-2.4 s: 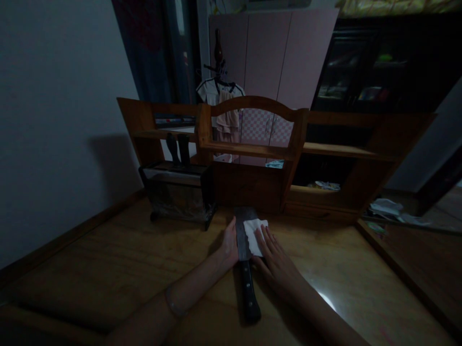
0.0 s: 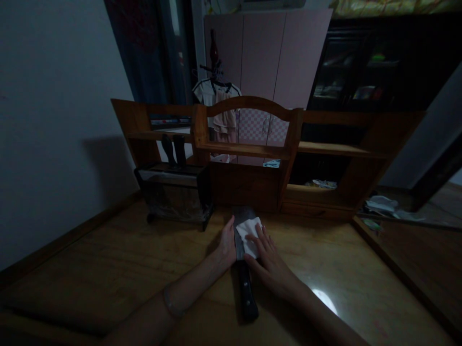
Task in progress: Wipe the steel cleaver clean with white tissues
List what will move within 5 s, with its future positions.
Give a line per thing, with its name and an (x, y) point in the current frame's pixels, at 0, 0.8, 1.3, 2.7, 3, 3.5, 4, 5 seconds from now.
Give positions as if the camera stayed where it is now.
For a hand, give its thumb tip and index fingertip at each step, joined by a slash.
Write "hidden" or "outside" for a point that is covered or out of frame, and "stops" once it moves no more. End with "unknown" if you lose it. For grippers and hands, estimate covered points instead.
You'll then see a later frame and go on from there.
white tissue: (248, 235) (250, 234) (250, 233) (263, 227) (267, 226) (243, 237) (253, 230) (244, 234)
left hand: (238, 216)/(253, 218) (237, 217)/(252, 219) (237, 217)/(251, 219) (239, 216)/(253, 219) (238, 216)/(252, 219) (237, 219)/(249, 226) (238, 217)/(253, 220) (243, 219)/(254, 226)
right hand: (248, 258)/(247, 238) (248, 263)/(249, 235) (246, 263)/(248, 233) (272, 230)/(265, 223) (278, 226)/(268, 225) (248, 260)/(238, 239) (256, 248)/(247, 233) (251, 254)/(240, 237)

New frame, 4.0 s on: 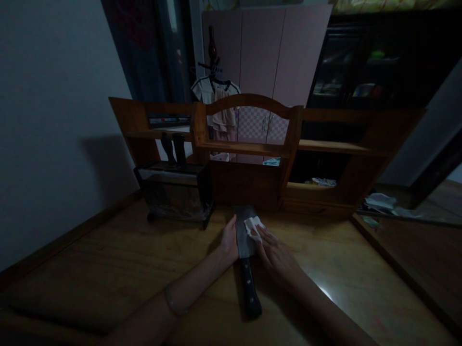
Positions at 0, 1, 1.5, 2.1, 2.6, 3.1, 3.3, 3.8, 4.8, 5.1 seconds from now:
white tissue: (254, 228) (245, 232) (257, 230) (260, 234) (242, 244) (262, 237) (262, 239) (249, 247) (249, 236) (250, 232)
left hand: (239, 215)/(253, 218) (244, 217)/(255, 224) (244, 216)/(257, 220) (243, 217)/(254, 220) (240, 218)/(250, 226) (241, 217)/(253, 220) (241, 217)/(253, 221) (238, 217)/(249, 219) (244, 215)/(264, 220) (243, 214)/(265, 219)
right hand: (257, 246)/(248, 232) (252, 252)/(241, 235) (259, 247)/(250, 233) (261, 249)/(254, 249) (250, 262)/(237, 248) (263, 250)/(261, 256) (259, 255)/(255, 255) (262, 262)/(246, 254) (257, 253)/(246, 232) (261, 253)/(249, 234)

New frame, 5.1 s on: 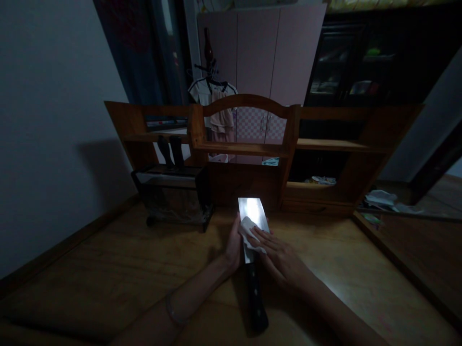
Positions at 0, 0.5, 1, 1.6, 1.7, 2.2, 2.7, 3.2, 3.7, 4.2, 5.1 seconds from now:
steel cleaver with black handle: (251, 250) (257, 257) (258, 259) (265, 259) (267, 264) (272, 273) (267, 268) (265, 264) (261, 262) (260, 256) (257, 255)
white tissue: (250, 234) (261, 221) (250, 229) (283, 206) (271, 210) (279, 211) (269, 213) (276, 215) (254, 224) (275, 217) (273, 217)
left hand: (243, 215)/(265, 220) (250, 219)/(270, 222) (248, 219)/(271, 226) (277, 253)/(274, 228) (282, 264)/(279, 229) (287, 278)/(283, 234) (282, 264)/(279, 229) (278, 254)/(275, 228) (250, 220)/(273, 227) (247, 217)/(266, 219) (246, 219)/(265, 220)
right hand: (262, 254)/(249, 235) (266, 241)/(259, 221) (260, 250)/(248, 230) (286, 225)/(280, 207) (278, 230)/(270, 211) (282, 226)/(276, 211) (277, 233)/(269, 214) (278, 232)/(271, 218) (262, 246)/(252, 226) (277, 233)/(271, 216) (276, 235)/(268, 218)

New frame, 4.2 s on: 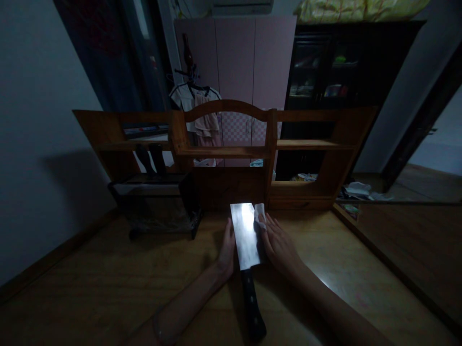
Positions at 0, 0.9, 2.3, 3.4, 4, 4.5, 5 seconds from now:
steel cleaver with black handle: (248, 256) (246, 255) (240, 253) (239, 250) (237, 248) stops
white tissue: (261, 216) (259, 217) (242, 230) (247, 228) (249, 229) (240, 236) (231, 249)
left hand: (234, 220)/(253, 220) (234, 221)/(252, 221) (228, 221)/(246, 221) (228, 220)/(245, 221) (225, 218)/(242, 219) (221, 217)/(239, 217) (221, 217)/(239, 216)
right hand: (264, 232)/(257, 215) (262, 234)/(255, 218) (251, 250)/(239, 235) (253, 247)/(241, 233) (255, 245)/(243, 231) (249, 254)/(236, 240) (244, 265)/(228, 248)

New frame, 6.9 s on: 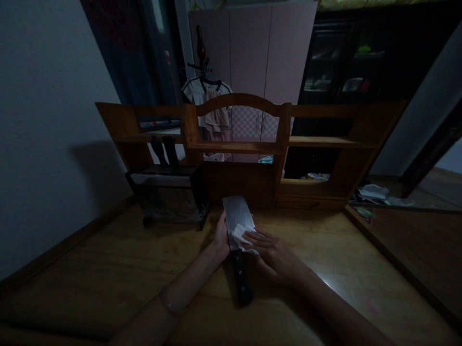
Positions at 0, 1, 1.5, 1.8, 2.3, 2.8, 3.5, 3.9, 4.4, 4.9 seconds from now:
steel cleaver with black handle: (239, 240) (243, 241) (247, 242) (249, 247) (251, 249) (252, 254) (255, 257) stops
white tissue: (243, 237) (239, 235) (266, 217) (243, 230) (266, 215) (253, 220) (252, 217) (272, 211) (265, 211) (270, 205)
left hand: (231, 210)/(248, 211) (231, 212)/(246, 217) (234, 212)/(252, 215) (237, 214)/(253, 219) (242, 215)/(261, 218) (243, 216)/(264, 222) (247, 218)/(269, 225) stops
right hand: (257, 260)/(240, 244) (252, 253)/(239, 235) (269, 230)/(262, 219) (254, 249)/(241, 231) (269, 230)/(261, 216) (260, 238)/(249, 223) (260, 237)/(250, 220) (272, 227)/(266, 212) (268, 228)/(260, 214) (274, 223)/(266, 208)

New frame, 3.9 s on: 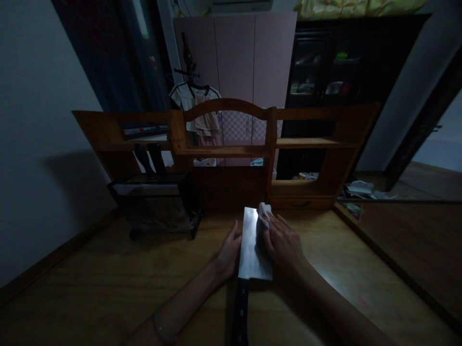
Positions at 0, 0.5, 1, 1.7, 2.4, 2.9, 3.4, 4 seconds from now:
steel cleaver with black handle: (250, 265) (249, 268) (249, 264) (247, 259) (246, 256) (244, 259) (244, 257) (243, 255)
white tissue: (264, 214) (257, 215) (262, 208) (259, 212) (261, 216) (247, 223) (246, 221) (257, 216)
left hand: (241, 223)/(263, 232) (241, 223)/(264, 232) (241, 223)/(263, 231) (235, 222)/(255, 228) (236, 221)/(253, 222) stops
right hand: (265, 231)/(258, 216) (261, 232)/(253, 218) (267, 226)/(259, 211) (265, 229)/(256, 215) (263, 229)/(257, 221) (252, 243)/(244, 229) (252, 239)/(244, 224) (261, 230)/(254, 222)

